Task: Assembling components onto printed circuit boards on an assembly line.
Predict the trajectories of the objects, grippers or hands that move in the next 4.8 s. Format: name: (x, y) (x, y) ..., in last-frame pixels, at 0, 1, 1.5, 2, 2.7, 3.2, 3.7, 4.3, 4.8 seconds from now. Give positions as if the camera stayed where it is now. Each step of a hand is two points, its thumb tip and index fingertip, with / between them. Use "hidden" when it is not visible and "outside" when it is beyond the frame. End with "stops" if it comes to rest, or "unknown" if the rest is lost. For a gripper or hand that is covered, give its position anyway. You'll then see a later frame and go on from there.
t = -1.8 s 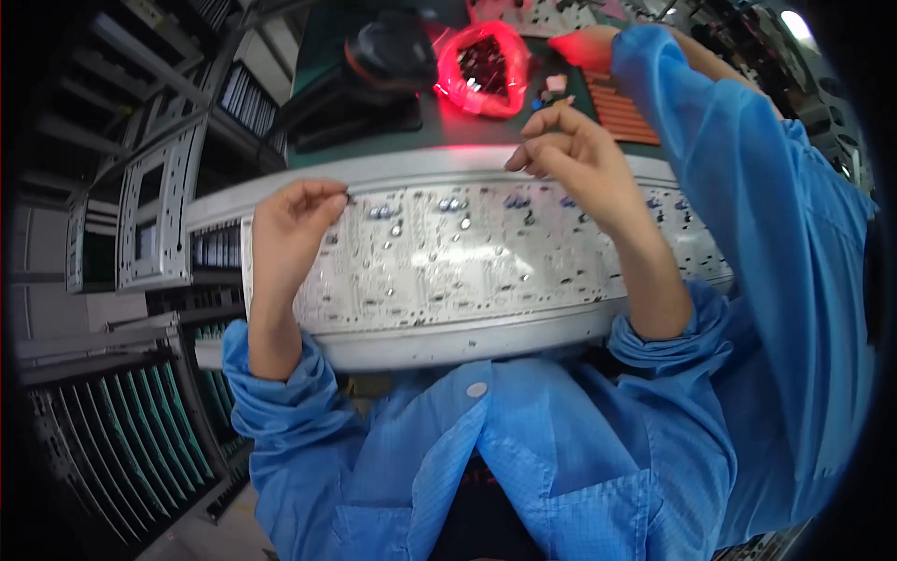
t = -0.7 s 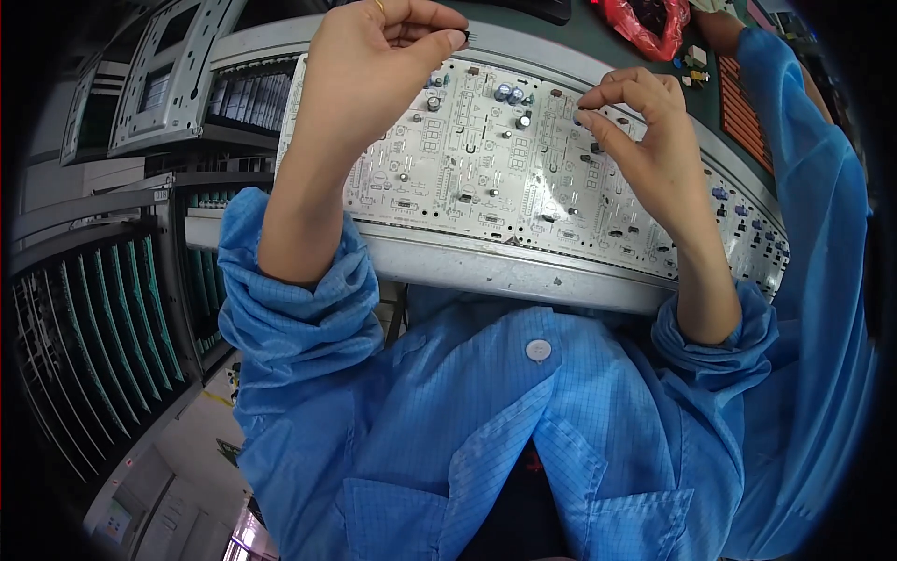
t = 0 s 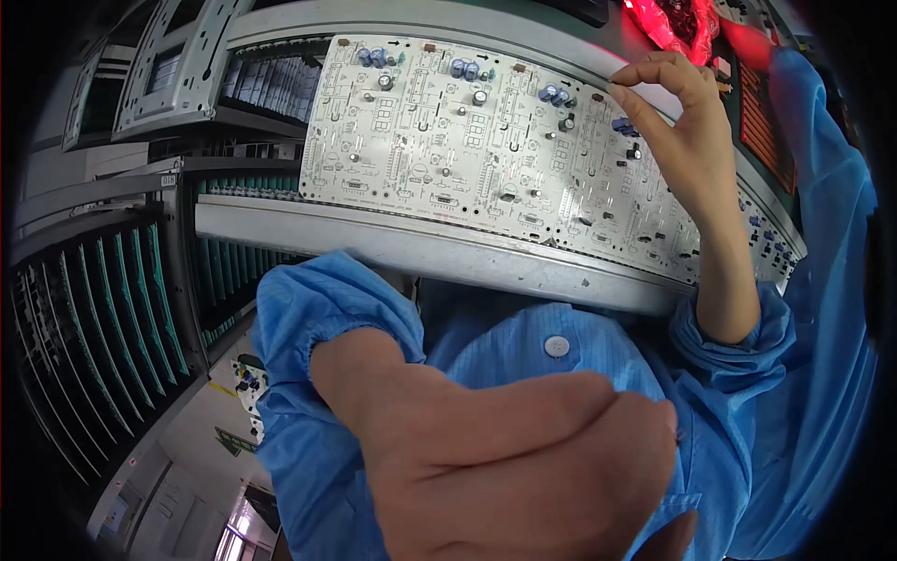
small black electronic component: hidden (377, 129) (377, 137) (381, 145) (384, 150) (382, 153) (377, 150) (367, 149) (365, 150)
tiny black chip: hidden (532, 87) (506, 85) (508, 91) (514, 93) (516, 96) (518, 98) (517, 99) (523, 102)
left hand: (627, 524)/(723, 538) (374, 140)/(362, 117) (372, 148)/(363, 124) (375, 159)/(368, 135) (376, 164)/(370, 142) (376, 165)/(371, 144) (370, 160)/(363, 139) (361, 159)/(354, 140) (360, 159)/(352, 141)
right hand: (624, 93)/(630, 80) (551, 99)/(551, 80) (522, 94)/(524, 78) (525, 101)/(527, 90) (534, 103)/(532, 90) (541, 107)/(535, 93) (584, 122)/(540, 101) (604, 124)/(560, 97) (543, 112)/(541, 96)

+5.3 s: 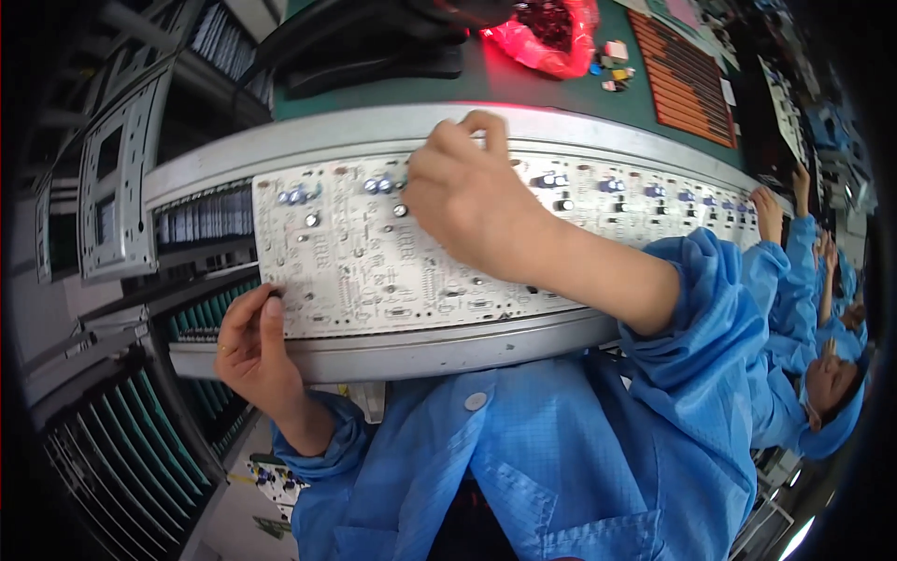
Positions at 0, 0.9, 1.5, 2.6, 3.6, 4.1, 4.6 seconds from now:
small black electronic component: (275, 295) (267, 283) (369, 297) (355, 294) (369, 298) (379, 303) (379, 303)
left hand: (275, 303)/(262, 288) (264, 292)/(253, 277) (356, 302)/(356, 283) (349, 291)/(352, 276) (359, 294)/(366, 283) (354, 301)/(366, 281) (494, 92)/(522, 69)
right hand: (433, 207)/(422, 195) (652, 53)/(652, 42) (667, 39)/(663, 29) (544, 201)/(528, 171) (524, 205)/(508, 179) (505, 237)/(492, 217) (500, 399)/(481, 400)

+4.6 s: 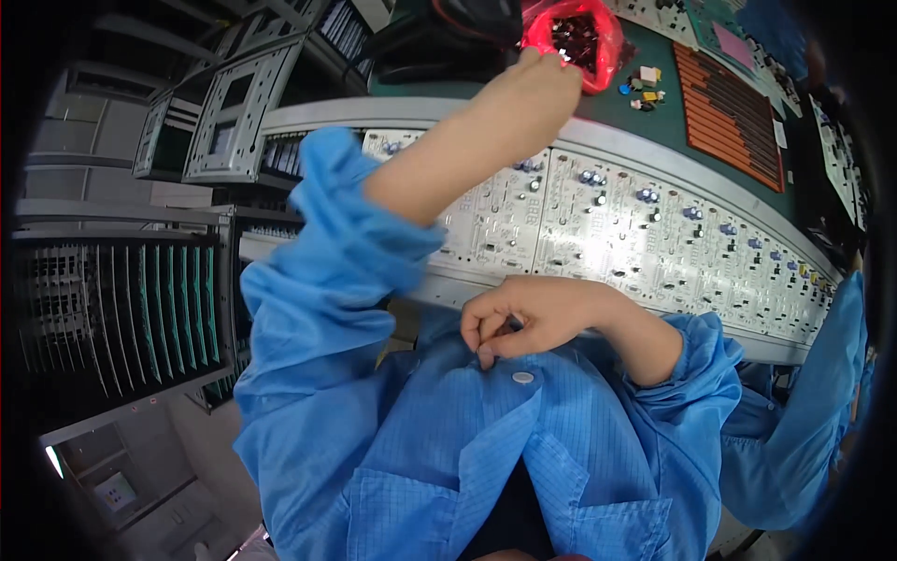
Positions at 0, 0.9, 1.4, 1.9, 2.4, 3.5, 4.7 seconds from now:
small black electronic component: hidden (608, 88) (521, 120) (392, 94) (401, 98) hidden (393, 194)
left hand: (545, 97)/(570, 83) (599, 92)/(596, 78) (514, 126)/(516, 113) (384, 99)/(390, 93) (392, 104)/(402, 95) (387, 105)/(396, 101) (385, 198)/(388, 187)
right hand: (496, 348)/(480, 345) (491, 329)/(469, 326) (490, 304)/(477, 295) (472, 160)/(471, 145) (446, 158)/(446, 150) (446, 154)/(447, 145) (429, 300)/(421, 294)

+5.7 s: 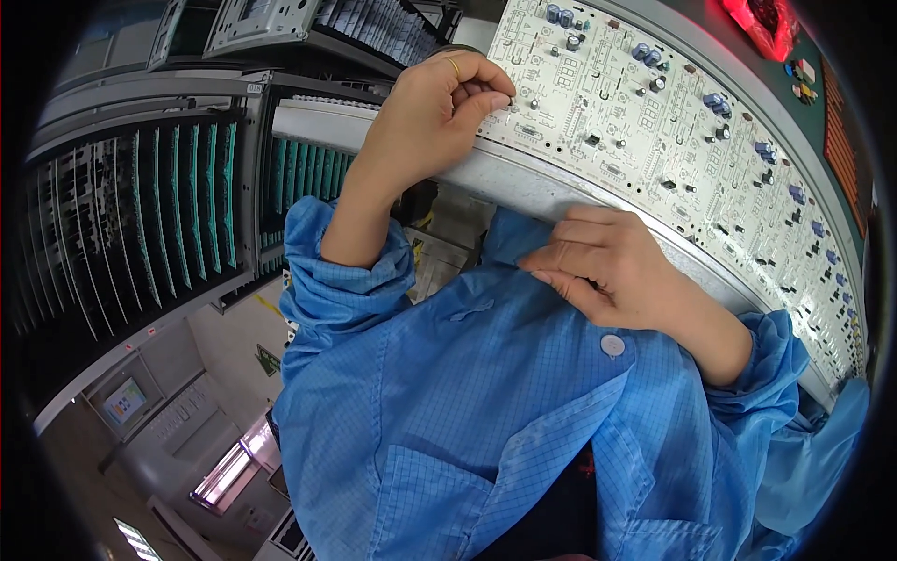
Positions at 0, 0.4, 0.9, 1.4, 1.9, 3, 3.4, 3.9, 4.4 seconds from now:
small black electronic component: (510, 101) (509, 97) (498, 88) (492, 88) (486, 87) hidden hidden hidden hidden
left hand: (497, 101)/(502, 91) (494, 93)/(498, 84) (485, 94)/(494, 81) (481, 94)/(492, 79) (472, 89)/(483, 75) (450, 115)/(452, 99) (436, 105)/(440, 79) unknown
right hand: (547, 277)/(535, 265) (590, 295)/(578, 285) (646, 318)/(637, 310) (687, 332)/(681, 327) (691, 331)/(687, 327) (686, 350)/(678, 339) (815, 285)/(806, 269) unknown

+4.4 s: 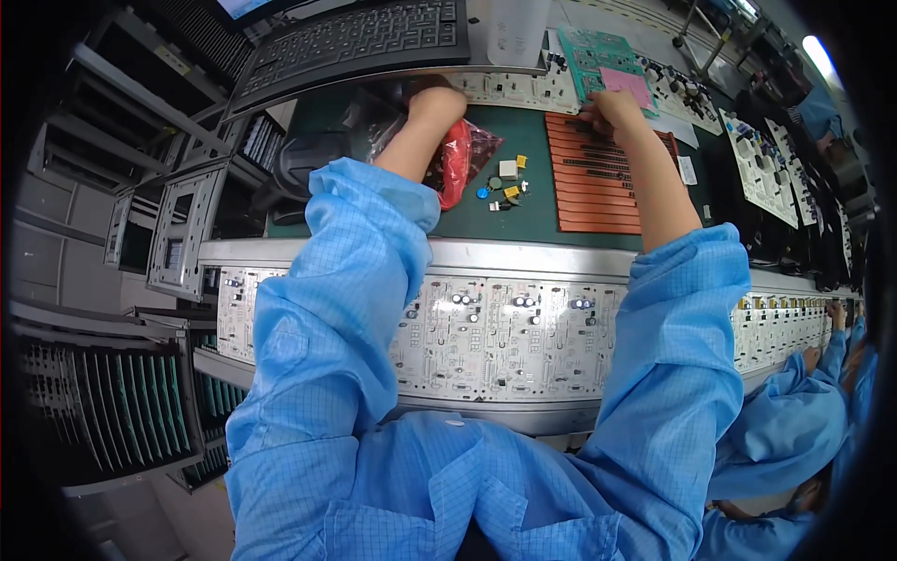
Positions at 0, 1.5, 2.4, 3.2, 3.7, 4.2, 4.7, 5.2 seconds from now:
white circuit board with blue and yellow components: (516, 86) (518, 92) (548, 231) (436, 314) (294, 305) (275, 209) (258, 219) (244, 228)
left hand: (460, 94)/(449, 82) (434, 104)/(441, 94) (458, 230)/(466, 203) (330, 317)/(344, 274) (184, 339)/(190, 273) (173, 370)/(169, 318) unknown
right hand: (591, 96)/(584, 98) (609, 111)/(604, 107) (676, 270)/(662, 256) (653, 298)/(634, 271) (575, 252)/(543, 206) (547, 203)/(516, 187) (542, 178)/(501, 158) (519, 169)/(498, 152)

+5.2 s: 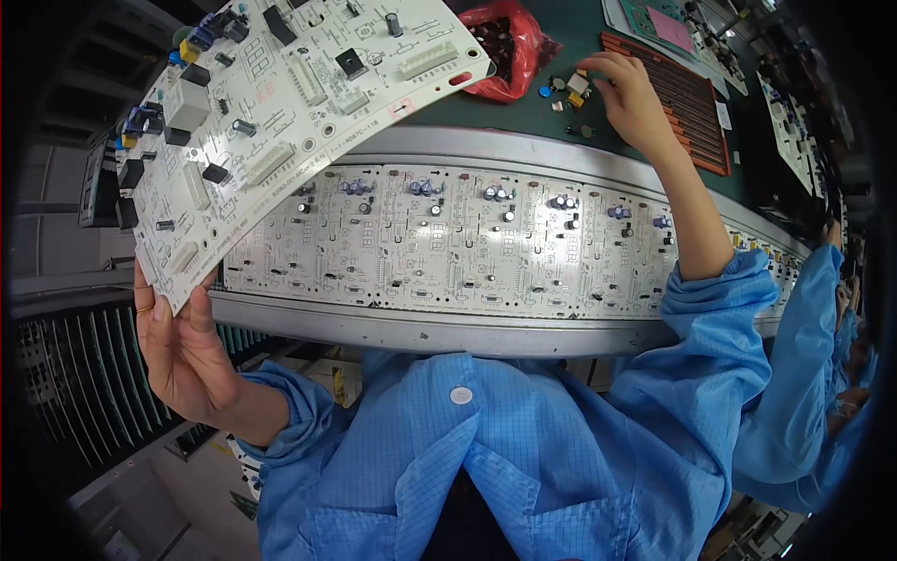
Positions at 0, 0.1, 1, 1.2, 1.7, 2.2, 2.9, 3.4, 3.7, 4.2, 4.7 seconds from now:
white circuit board with blue and yellow components: (266, 109) (258, 111) (287, 131) (301, 125) (335, 119) (422, 132) (418, 157) (416, 161) (416, 161) (417, 161) (424, 168)
small black electronic component: hidden hidden hidden hidden (503, 34) (469, 66) (363, 199) (355, 217) (355, 218) (362, 208) (367, 211)
left hand: (155, 314)/(146, 252) (153, 317)/(143, 255) (183, 302)/(170, 252) (188, 295)/(175, 243) (201, 284)/(188, 229) (278, 263)/(275, 192) (327, 252)/(320, 188) (331, 253)/(323, 192) unknown
right hand: (599, 81)/(582, 61) (597, 74)/(582, 53) (485, 53)/(484, 43) (483, 46)/(480, 39) (518, 43)/(513, 31) (669, 152)/(666, 120) (404, 188)/(375, 174) (381, 202)/(343, 168) (380, 199)/(344, 171) (381, 189)/(360, 156) (381, 189)/(370, 157)

